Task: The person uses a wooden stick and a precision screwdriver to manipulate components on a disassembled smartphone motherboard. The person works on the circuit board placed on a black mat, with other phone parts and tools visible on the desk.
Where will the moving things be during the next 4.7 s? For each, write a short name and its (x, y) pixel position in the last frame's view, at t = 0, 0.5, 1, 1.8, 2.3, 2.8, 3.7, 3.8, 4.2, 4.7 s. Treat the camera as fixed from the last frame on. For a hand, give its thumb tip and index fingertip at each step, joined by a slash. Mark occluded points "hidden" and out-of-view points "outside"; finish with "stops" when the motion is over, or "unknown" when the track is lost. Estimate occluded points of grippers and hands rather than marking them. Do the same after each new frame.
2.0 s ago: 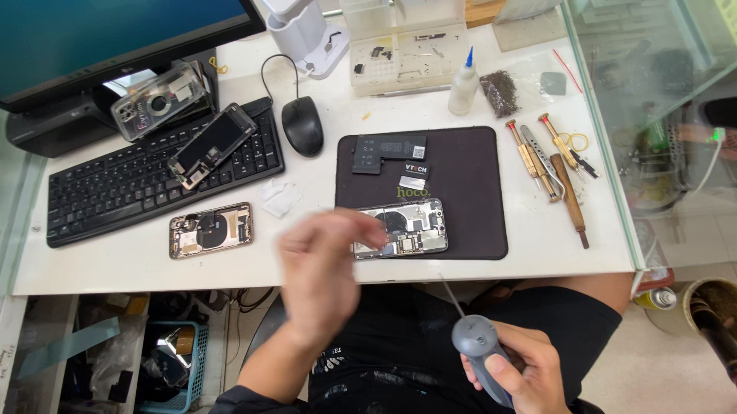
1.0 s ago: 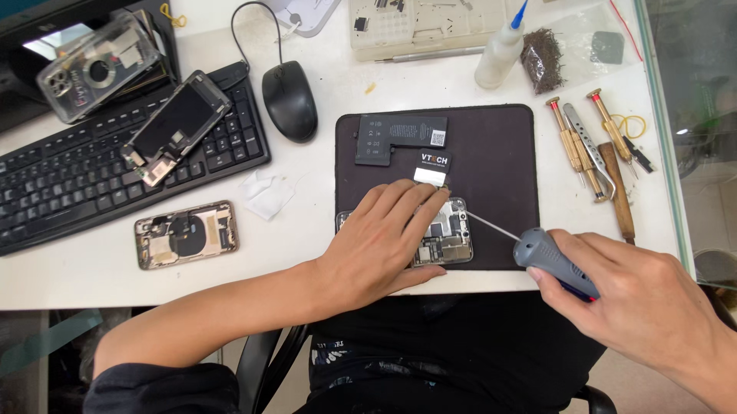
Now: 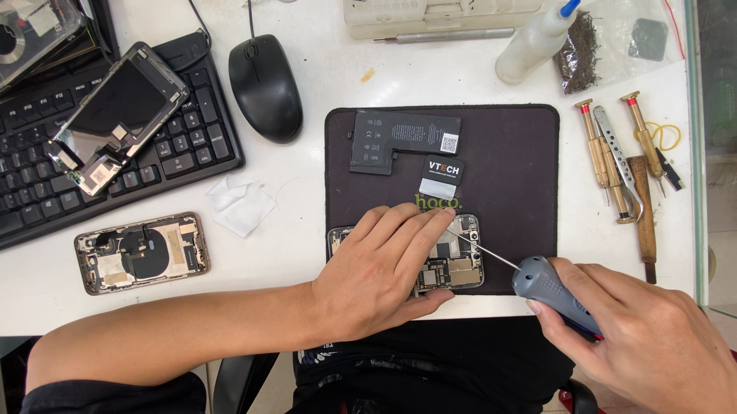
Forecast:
grey electric screwdriver-style rotary tool with thin metal shaft: (549, 290) (547, 295) (546, 297) (544, 299) (543, 299) (543, 299) (542, 302) (541, 303) (545, 296) (544, 296)
right hand: (543, 311)/(564, 268) (542, 318)/(560, 272) (541, 322)/(559, 274) (537, 326)/(556, 278) (538, 325)/(555, 279) (540, 327)/(556, 282) (541, 328)/(554, 284) (540, 330)/(554, 285) (539, 323)/(559, 277) (535, 324)/(558, 276)

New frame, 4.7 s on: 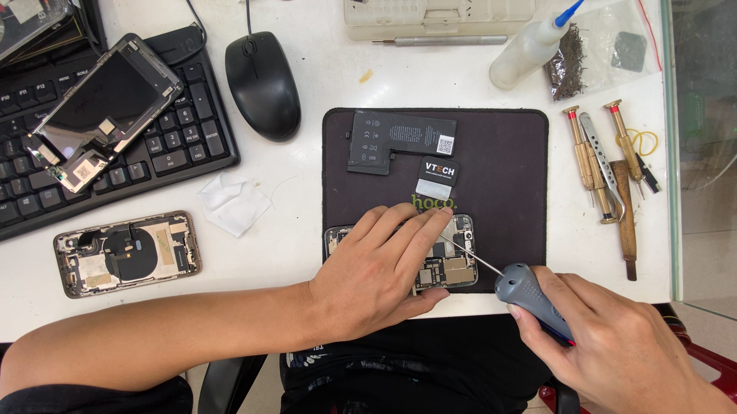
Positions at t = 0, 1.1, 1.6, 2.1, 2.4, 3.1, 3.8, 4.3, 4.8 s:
right hand: (520, 322)/(541, 276) (520, 321)/(541, 275) (530, 314)/(545, 264) (530, 323)/(538, 260) (529, 328)/(529, 263) (531, 325)/(532, 262) (534, 321)/(538, 257) stops

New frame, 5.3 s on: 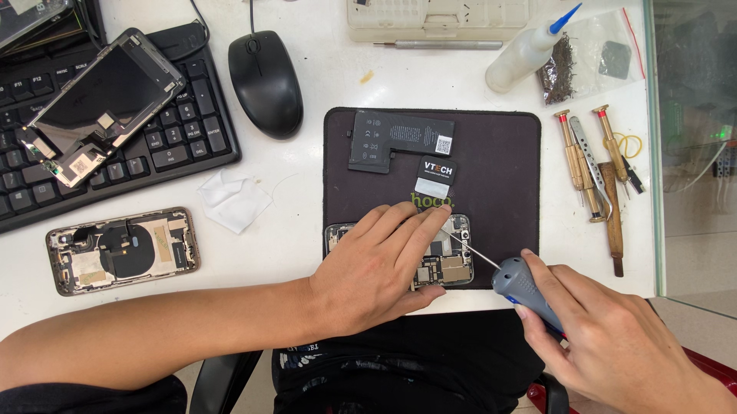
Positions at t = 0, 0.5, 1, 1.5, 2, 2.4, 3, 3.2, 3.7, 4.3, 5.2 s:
grey electric screwdriver-style rotary tool with thin metal shaft: (526, 291) (530, 286) (531, 286) (533, 285) (532, 285) (532, 286) (530, 284) (532, 284) (534, 283) (540, 276) (541, 274)
right hand: (523, 319)/(526, 257) (529, 313)/(528, 251) (535, 312)/(528, 255) (533, 311)/(530, 253) (535, 312)/(533, 256) (537, 311)/(530, 254) (536, 309)/(530, 252) (537, 311)/(532, 254) (539, 309)/(531, 251) (543, 306)/(535, 243) (544, 303)/(537, 243)

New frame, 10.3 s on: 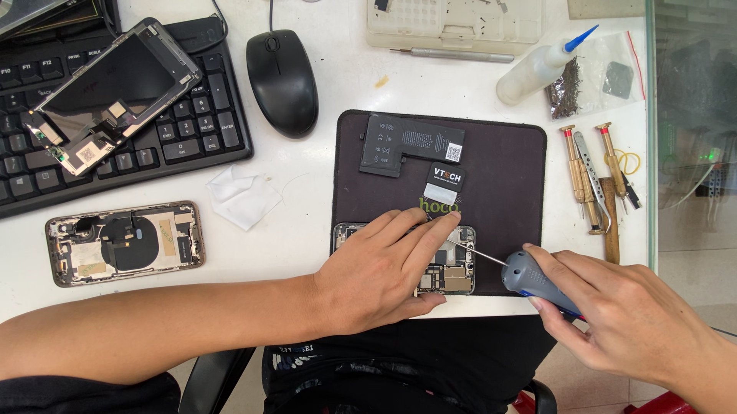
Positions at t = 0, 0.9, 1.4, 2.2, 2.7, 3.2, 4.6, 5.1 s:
grey electric screwdriver-style rotary tool with thin metal shaft: (537, 282) (538, 282) (537, 281) (539, 285) (540, 287) (537, 286) (534, 282) (509, 318)
right hand: (535, 308)/(531, 249) (539, 308)/(532, 252) (536, 306)/(531, 250) (542, 311)/(534, 253) (544, 311)/(537, 255) (542, 311)/(532, 253) (531, 303)/(527, 249) (517, 331)/(500, 281)

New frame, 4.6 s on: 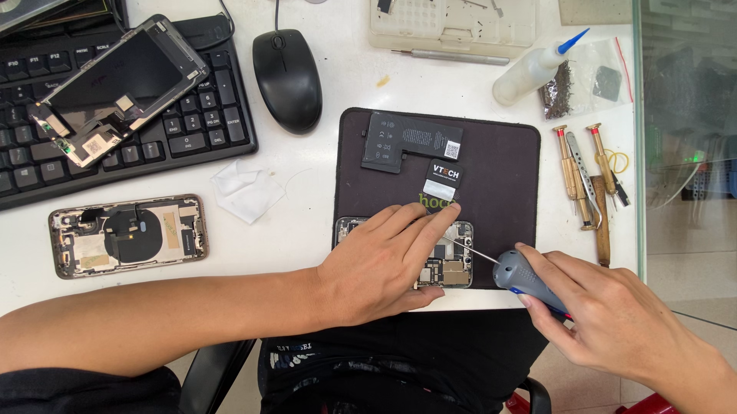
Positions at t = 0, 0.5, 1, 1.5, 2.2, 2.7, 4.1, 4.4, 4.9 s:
grey electric screwdriver-style rotary tool with thin metal shaft: (527, 281) (504, 316) (470, 318) (495, 305) (522, 286) (519, 253) (526, 267) stops
left hand: (437, 299)/(449, 205) (459, 291)/(456, 248) (450, 266)/(461, 270) (318, 205)/(332, 191) (326, 227)/(327, 175) (413, 289)/(428, 192) (422, 312)/(431, 217) stops
right hand: (525, 302)/(521, 248) (511, 328)/(495, 280) (488, 329)/(448, 293) (507, 313)/(483, 276) (521, 300)/(521, 257) (524, 276)/(507, 220) (539, 292)/(518, 237) stops

